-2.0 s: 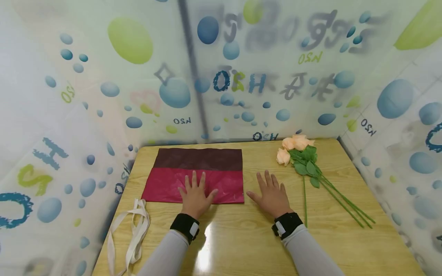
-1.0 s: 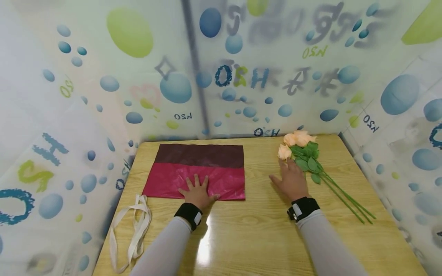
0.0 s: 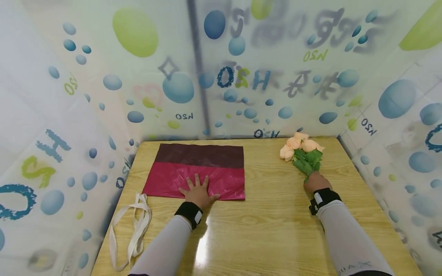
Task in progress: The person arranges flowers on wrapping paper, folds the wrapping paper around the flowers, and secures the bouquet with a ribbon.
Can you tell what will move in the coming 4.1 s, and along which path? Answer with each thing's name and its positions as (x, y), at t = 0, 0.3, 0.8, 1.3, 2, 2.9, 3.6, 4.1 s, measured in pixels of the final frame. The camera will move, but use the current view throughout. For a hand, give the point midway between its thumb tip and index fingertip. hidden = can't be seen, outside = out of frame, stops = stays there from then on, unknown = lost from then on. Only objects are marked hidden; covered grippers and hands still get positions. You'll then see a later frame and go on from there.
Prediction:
maroon and red wrapping paper: (197, 172) (199, 172) (223, 186) (232, 188) (230, 186) (233, 190) (232, 198) (234, 195)
peach rose with stem: (314, 176) (320, 177) (327, 179) (331, 184) stops
peach rose with stem: (311, 178) (317, 179) (324, 181) (329, 187) stops
peach rose with stem: (313, 176) (318, 177) (326, 179) (330, 185) stops
peach rose with stem: (309, 175) (314, 176) (321, 177) (321, 182) stops
right hand: (317, 182) (322, 186) (330, 185) (312, 176) (263, 195) (273, 197) (282, 203) (281, 199)

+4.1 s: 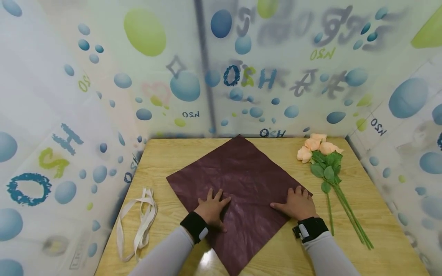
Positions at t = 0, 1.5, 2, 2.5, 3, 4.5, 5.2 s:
maroon and red wrapping paper: (238, 192) (243, 176) stops
peach rose with stem: (338, 186) (338, 186) (338, 186) (338, 186) (338, 186) (339, 178) (342, 151)
right hand: (286, 198) (257, 196) (257, 197) (273, 189) (343, 182) (347, 181) (341, 158)

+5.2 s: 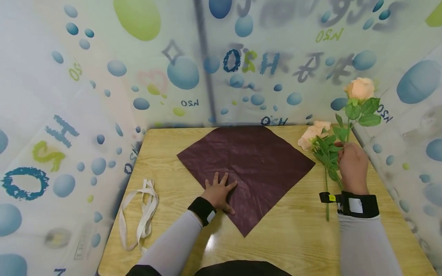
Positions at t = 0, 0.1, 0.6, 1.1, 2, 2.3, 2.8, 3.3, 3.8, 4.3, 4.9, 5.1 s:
peach rose with stem: (347, 140) (331, 135) (251, 160) (243, 160) stops
right hand: (345, 148) (330, 143) (252, 155) (246, 155) (247, 157) (248, 157) (251, 154) (311, 141) (338, 167) (342, 175) stops

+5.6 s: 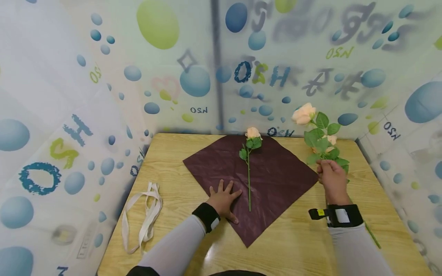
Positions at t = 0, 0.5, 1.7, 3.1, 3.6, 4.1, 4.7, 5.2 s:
peach rose with stem: (323, 159) (266, 153) (252, 165) stops
peach rose with stem: (343, 186) (343, 186) (343, 186) (343, 186) (343, 186) (340, 186) (341, 184) (323, 157)
right hand: (325, 162) (269, 155) (256, 166) (331, 160) (346, 180) (346, 189) (346, 188) (327, 160)

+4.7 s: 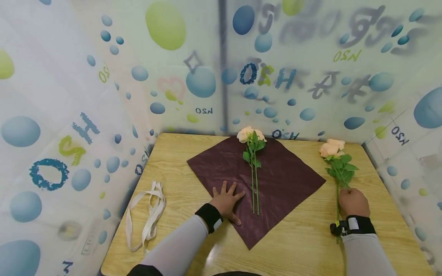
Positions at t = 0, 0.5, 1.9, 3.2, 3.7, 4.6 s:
peach rose with stem: (347, 188) (328, 160) (256, 166) stops
right hand: (351, 192) (332, 164) (260, 166) (335, 170) (344, 185) (335, 182)

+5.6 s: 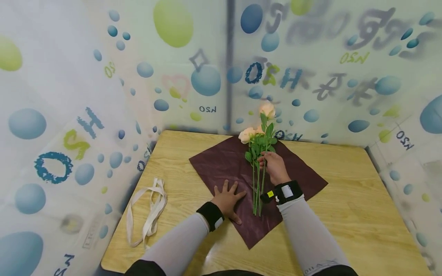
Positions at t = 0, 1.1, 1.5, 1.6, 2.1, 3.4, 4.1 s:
maroon and red wrapping paper: (255, 177) (255, 177) (255, 177) (255, 177) (255, 177) (255, 177) (258, 188)
peach rose with stem: (265, 156) (259, 164) (258, 166) (258, 166) (258, 173) stops
right hand: (269, 153) (263, 163) (262, 166) (264, 166) (275, 191) (268, 232) (276, 227)

